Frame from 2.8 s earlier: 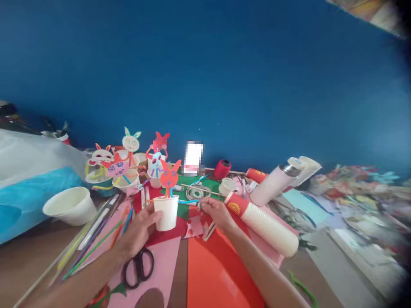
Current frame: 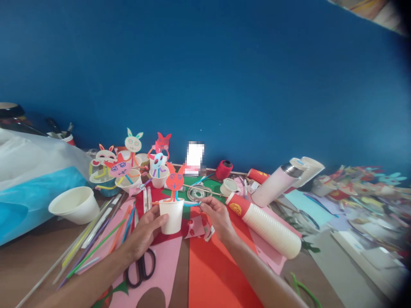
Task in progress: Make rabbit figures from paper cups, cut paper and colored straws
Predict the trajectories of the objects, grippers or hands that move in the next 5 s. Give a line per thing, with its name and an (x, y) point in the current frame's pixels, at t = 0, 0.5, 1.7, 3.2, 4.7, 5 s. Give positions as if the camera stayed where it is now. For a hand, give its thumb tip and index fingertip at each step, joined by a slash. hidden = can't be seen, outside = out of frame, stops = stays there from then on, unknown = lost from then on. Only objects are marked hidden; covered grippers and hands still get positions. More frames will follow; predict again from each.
white paper cup with red rabbit head and straws: (171, 215) (172, 215) (170, 212) (173, 210) (173, 204) (173, 204)
left hand: (169, 215)/(173, 201) (169, 213)/(173, 200) (167, 211)/(172, 199) (171, 210)/(175, 198) (160, 211)/(161, 199) (145, 215)/(148, 205)
right hand: (202, 203)/(202, 203) (202, 204)/(202, 204) (204, 204)/(201, 204) (214, 195)/(209, 196) (185, 217)/(178, 195) (180, 217)/(176, 194)

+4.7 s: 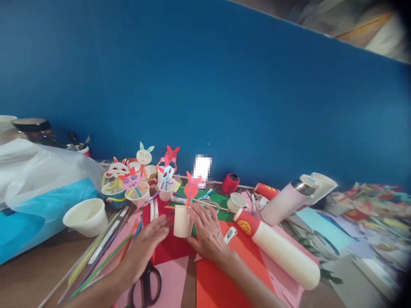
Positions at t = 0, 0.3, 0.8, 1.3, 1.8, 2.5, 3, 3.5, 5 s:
small pink paper scrap: hidden hidden hidden hidden (205, 247) (202, 244) (178, 238) (174, 240) (132, 189)
black-handled scissors: (146, 278) (146, 278) (146, 278) (146, 278) (146, 278) (146, 278) (146, 278) (146, 278) (144, 265)
left hand: (169, 226)/(169, 213) (155, 230)/(157, 219) (154, 232)/(159, 226) (154, 233)/(160, 229) (157, 242)/(161, 240) (182, 245)/(187, 250) (177, 230)/(173, 236) (173, 232)/(170, 236) (139, 198)/(137, 197)
right hand: (193, 233)/(186, 209) (187, 233)/(184, 208) (186, 236)/(185, 207) (184, 238)/(188, 205) (211, 233)/(210, 239) (205, 236)/(204, 241) (179, 227)/(176, 222) (179, 235)/(185, 236) (141, 286)/(155, 264)

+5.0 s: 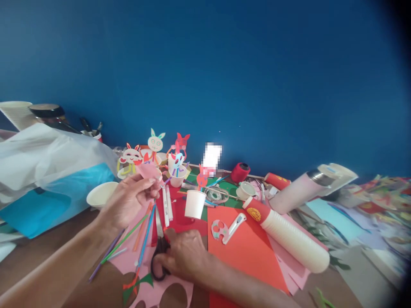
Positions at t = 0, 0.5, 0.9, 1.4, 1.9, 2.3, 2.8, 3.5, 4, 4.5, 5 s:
small pink paper scrap: (150, 173) (158, 178) (149, 174) (149, 173) (151, 182) (149, 178) (156, 186) (160, 191) stops
black-handled scissors: (161, 242) (165, 240) (168, 241) (207, 191) (179, 210) (176, 212) stops
left hand: (156, 181)/(155, 180) (162, 186)/(158, 188) (157, 180)/(154, 183) (158, 183)/(155, 185) (160, 187)/(158, 188) (159, 185)/(157, 186) (163, 190)/(162, 191) (170, 196)/(169, 197) stops
right hand: (159, 259)/(170, 241) (172, 254)/(174, 245) (181, 254)/(182, 247) (211, 208)/(200, 196) (178, 221)/(176, 218) (174, 224)/(172, 217) (175, 233)/(168, 222) stops

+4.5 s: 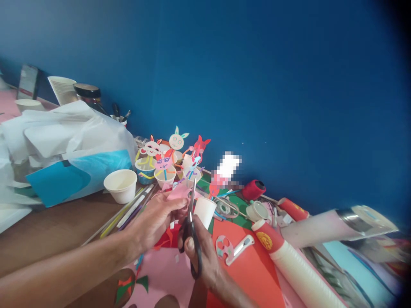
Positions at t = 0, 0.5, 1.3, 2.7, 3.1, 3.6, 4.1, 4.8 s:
left hand: (191, 201)/(188, 203) (191, 201)/(186, 202) (189, 202)/(186, 204) (186, 200)/(184, 201) (185, 201)/(180, 203) (185, 204)/(185, 206) (186, 205)/(184, 203) (184, 192)/(182, 197)
right hand: (188, 240)/(181, 229) (188, 240)/(181, 229) (189, 240)/(183, 232) (189, 243)/(183, 233) (189, 244)/(183, 233) (184, 242)/(184, 229) (192, 237)/(186, 228) (194, 234)/(187, 226)

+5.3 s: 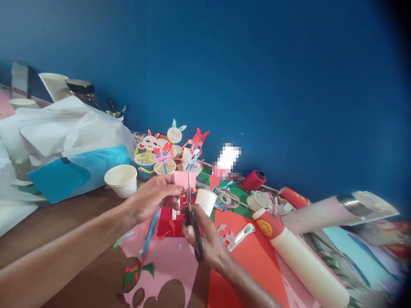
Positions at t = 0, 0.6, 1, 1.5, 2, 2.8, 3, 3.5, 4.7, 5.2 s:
small pink paper scrap: (184, 181) (186, 183) (186, 184) (189, 183) (190, 183) (192, 185) stops
left hand: (187, 189)/(193, 187) (188, 192)/(191, 193) (190, 192)/(195, 188) (183, 185)/(186, 191) (190, 194)/(189, 201) (185, 192)/(182, 197) (186, 191)/(183, 198) (185, 192)/(182, 197) (186, 189)/(186, 196) (185, 189)/(187, 196)

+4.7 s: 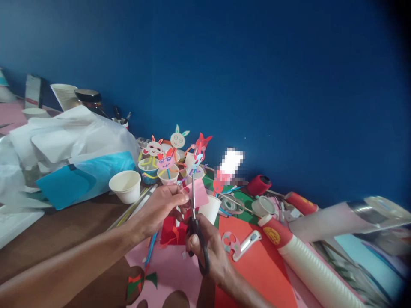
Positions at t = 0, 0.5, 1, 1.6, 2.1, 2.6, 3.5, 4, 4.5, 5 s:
small pink paper scrap: (197, 192) (196, 193) (196, 195) (196, 194) (195, 194) (193, 197) (193, 197) (191, 198) (189, 195) (188, 194)
black-handled scissors: (194, 221) (193, 221) (193, 221) (193, 221) (192, 221) (191, 222) (192, 222) (190, 223) (189, 222) (216, 205)
left hand: (190, 195)/(190, 203) (189, 195)/(191, 203) (188, 199)/(186, 204) (189, 198)/(187, 202) (188, 200)/(186, 202) (185, 201)/(180, 204) (186, 200)/(182, 204) (184, 199)/(180, 201) (182, 199)/(179, 202) (185, 213)/(183, 213)
right hand: (190, 237)/(186, 230) (190, 239)/(185, 228) (188, 242)/(186, 229) (189, 238)/(186, 229) (190, 237)/(185, 228) (188, 241)/(185, 229) (187, 239)/(185, 230) (184, 239)/(184, 229) (183, 239)/(184, 231) (204, 231)/(206, 212)

